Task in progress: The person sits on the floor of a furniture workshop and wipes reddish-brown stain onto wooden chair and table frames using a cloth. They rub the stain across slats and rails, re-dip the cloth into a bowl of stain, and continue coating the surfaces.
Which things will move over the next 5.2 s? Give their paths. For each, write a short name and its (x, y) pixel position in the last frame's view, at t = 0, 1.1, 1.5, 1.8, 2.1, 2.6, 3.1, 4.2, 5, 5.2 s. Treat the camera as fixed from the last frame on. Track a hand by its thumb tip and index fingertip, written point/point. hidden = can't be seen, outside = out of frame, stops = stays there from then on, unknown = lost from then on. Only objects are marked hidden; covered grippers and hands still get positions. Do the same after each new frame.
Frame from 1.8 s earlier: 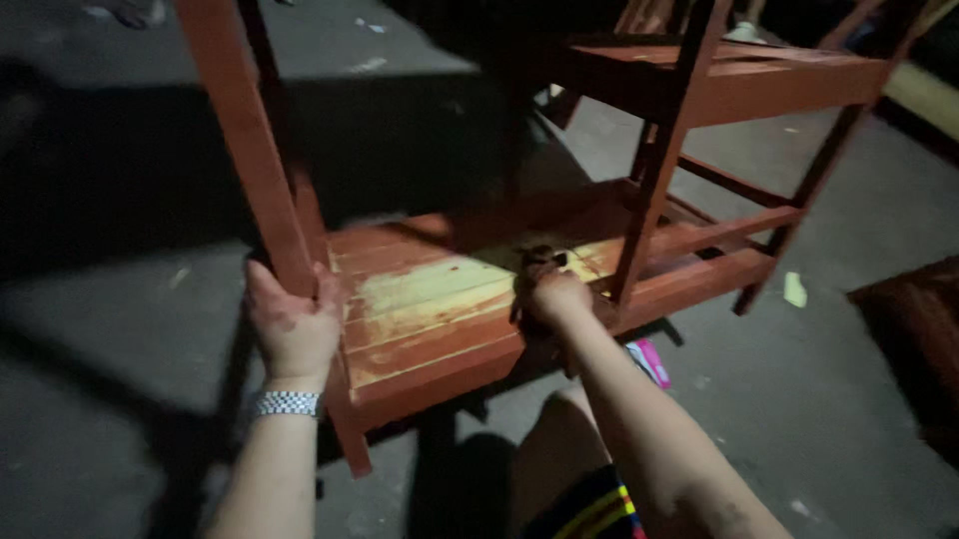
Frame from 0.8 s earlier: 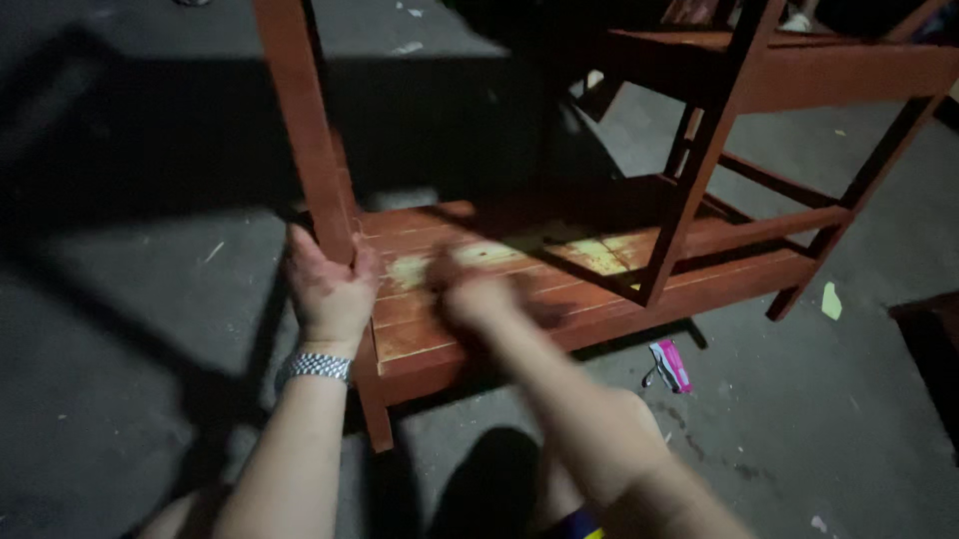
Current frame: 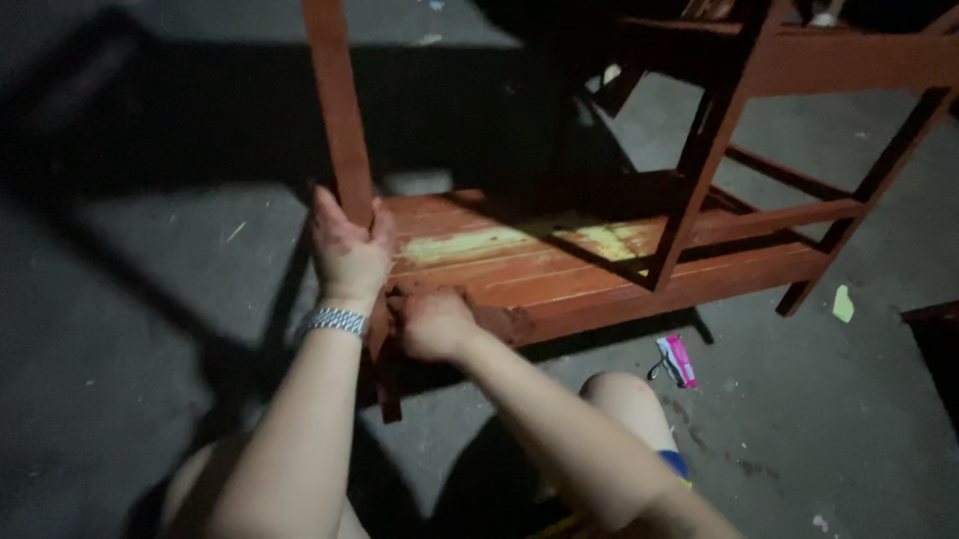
brown stain-soaked cloth: (477, 317) (408, 299) (423, 272) (411, 169) (413, 151) (446, 238) (390, 149) (393, 223) outside outside
left hand: (384, 206)/(320, 184) (358, 149)/(341, 137) (308, 200)/(329, 200) (384, 287)/(384, 278) (409, 308)/(393, 283) (417, 310)/(381, 270) (357, 93)/(347, 70) (355, 221)/(349, 190) (399, 259)/(378, 247) (407, 262)/(386, 249)
right hand: (418, 328)/(419, 313) (371, 322)/(400, 306) (372, 287)/(399, 288) (421, 81)/(430, 40) (482, 90)/(481, 78) (541, 181)/(524, 173) (440, 171)/(432, 115) (375, 240)/(430, 193) outside outside

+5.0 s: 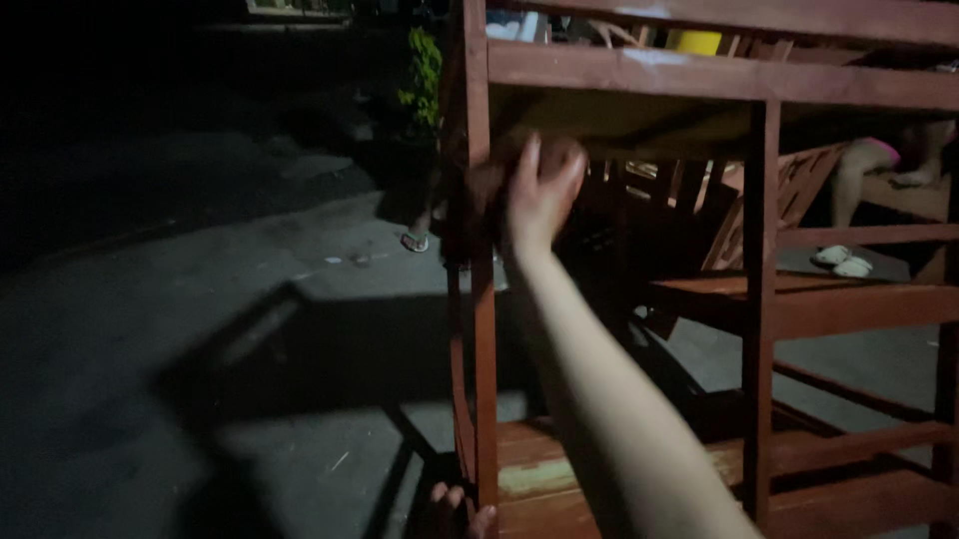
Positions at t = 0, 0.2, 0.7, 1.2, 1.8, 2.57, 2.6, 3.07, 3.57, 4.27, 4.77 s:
brown stain-soaked cloth: (494, 187) (471, 129) (469, 201) (453, 230) (466, 439) outside outside (575, 493) (552, 505) outside outside
left hand: (478, 481)/(456, 467) (486, 485)/(464, 470) (487, 487)/(467, 484) (489, 402)/(461, 386) (406, 430)/(394, 406) (438, 412)/(407, 398) (437, 411)/(406, 397) (438, 428)/(432, 421) (451, 426)/(438, 426) (445, 425)/(426, 422) (446, 416)/(435, 423)
right hand: (529, 137)/(555, 132) (452, 148)/(516, 117) (456, 249)/(505, 224) (447, 185)/(492, 161) (449, 428)/(492, 380) outside/(493, 498) outside/(506, 494) (566, 502)/(580, 461) (567, 530)/(551, 472) outside/(493, 530) outside

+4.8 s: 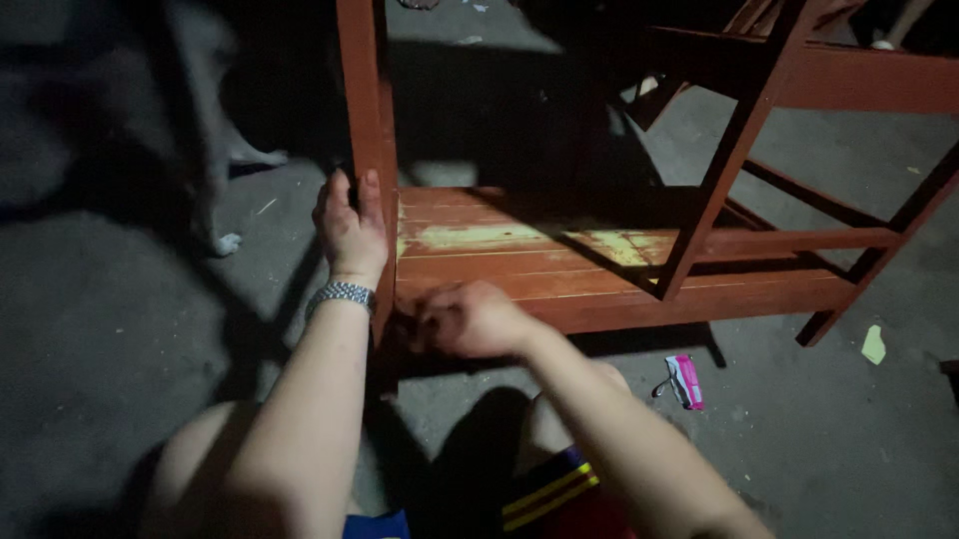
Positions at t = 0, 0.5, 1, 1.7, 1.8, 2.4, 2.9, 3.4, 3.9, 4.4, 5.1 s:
brown stain-soaked cloth: (418, 323) (394, 308) (348, 290) (358, 247) (359, 249) (359, 238) (408, 290) (362, 221) (374, 232) (469, 259) (445, 256)
left hand: (372, 173)/(363, 181) (355, 164)/(347, 171) (313, 179)/(310, 173) (306, 194)/(310, 200) (307, 196)/(310, 199) (315, 207)/(320, 203) (329, 209)/(330, 201) (329, 202)/(331, 206) (334, 199)/(336, 208) (375, 201)/(343, 208) (389, 207)/(356, 214)
right hand: (449, 333)/(434, 313) (398, 317)/(393, 282) (367, 237)/(362, 227) (358, 223)/(379, 217) (371, 215)/(391, 216) (359, 205)/(376, 213) (417, 259)/(405, 253) (373, 190)/(383, 190) (373, 217)/(399, 206) (463, 273)/(470, 252) (435, 261)/(436, 238)

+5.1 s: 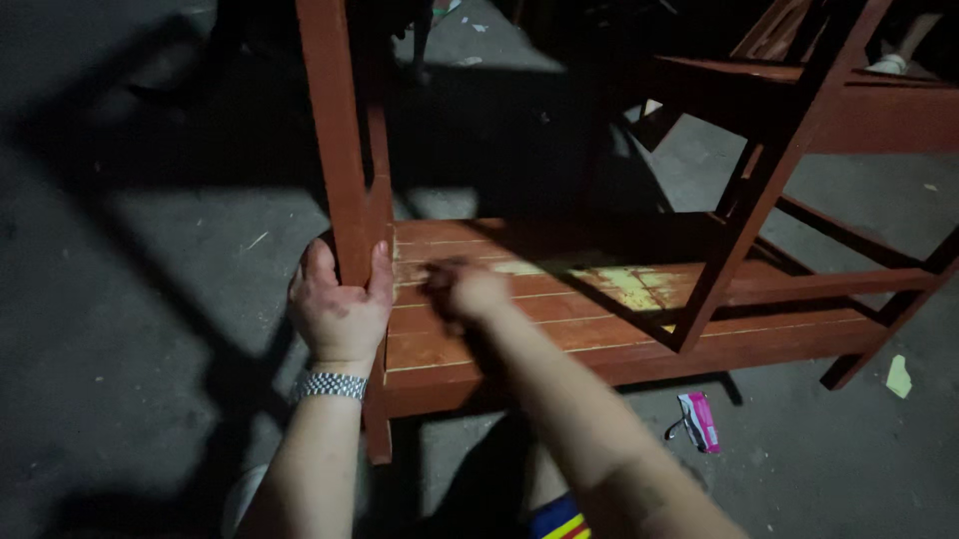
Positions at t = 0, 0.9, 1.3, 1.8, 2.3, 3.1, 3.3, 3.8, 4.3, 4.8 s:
brown stain-soaked cloth: (444, 287) (548, 275) (401, 273) (523, 283) (548, 292) (494, 310) (525, 306) (413, 285) (423, 298) (417, 301)
left hand: (382, 248)/(347, 255) (391, 258)/(353, 266) (384, 254)/(346, 257) (387, 244)/(349, 247) (369, 238)/(337, 244) (381, 231)/(345, 241) (380, 234)/(353, 245) (388, 253)/(362, 252) (391, 257)/(365, 260) (387, 264)/(364, 265)
right hand: (433, 293)/(434, 267) (539, 257)/(543, 254) (387, 287)/(385, 264) (515, 273)/(520, 268) (555, 283)/(544, 271) (503, 310)/(490, 282) (519, 303)/(516, 283) (406, 296)/(408, 276) (436, 308)/(423, 302) (408, 310)/(403, 278)

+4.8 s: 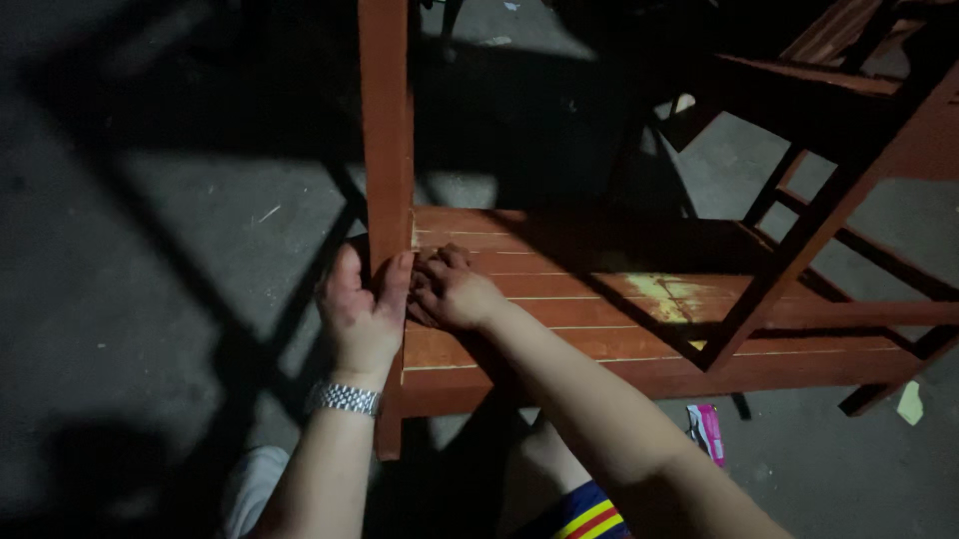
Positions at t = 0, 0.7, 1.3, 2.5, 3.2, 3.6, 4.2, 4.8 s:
brown stain-soaked cloth: (427, 287) (417, 269) (432, 220) (585, 286) (529, 286) (476, 300) (542, 289) (539, 295)
left hand: (407, 253)/(382, 251) (400, 266)/(345, 243) (415, 297)/(358, 271) (378, 262)/(335, 243) (356, 237)/(317, 224) (307, 232)/(259, 212) (535, 345)/(524, 309) (532, 343)/(523, 287)
right hand: (418, 296)/(415, 262) (417, 284)/(411, 252) (416, 247)/(418, 209) (578, 263)/(569, 252) (527, 290)/(530, 268) (471, 317)/(482, 281) (528, 306)/(562, 279) (548, 301)/(560, 278)

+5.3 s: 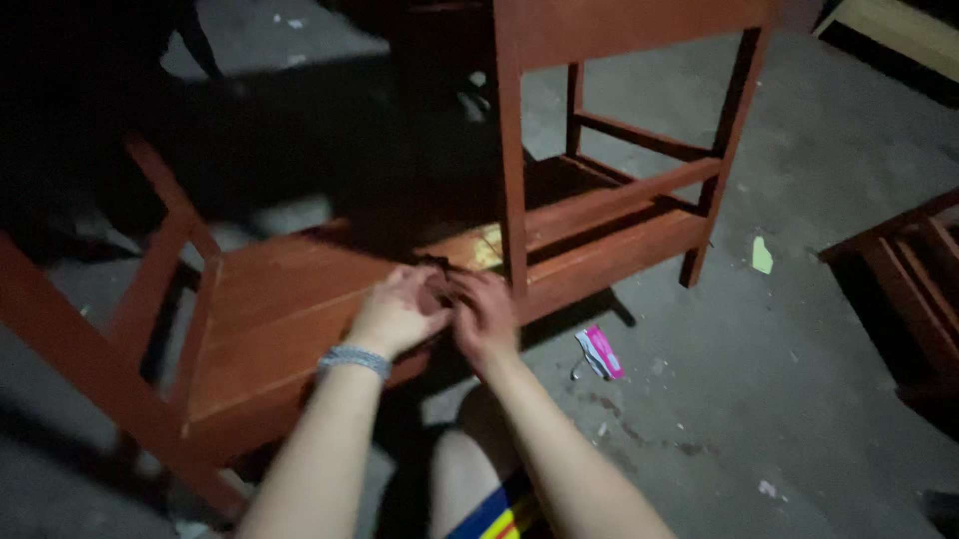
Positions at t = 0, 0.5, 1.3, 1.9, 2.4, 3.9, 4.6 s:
brown stain-soaked cloth: (437, 292) (493, 266) (503, 271) (503, 267) (455, 303) (492, 282) (530, 260)
left hand: (445, 316)/(429, 268) (508, 282)/(512, 265) (523, 293)/(530, 276) (507, 282)/(520, 274) (467, 297)/(459, 274) (502, 292)/(497, 277) (546, 262)/(539, 251)
right hand: (469, 295)/(466, 272) (538, 297)/(545, 281) (539, 300)/(552, 273) (579, 304)/(591, 281) (497, 325)/(509, 299) (506, 336)/(508, 327) (501, 341)/(501, 333)

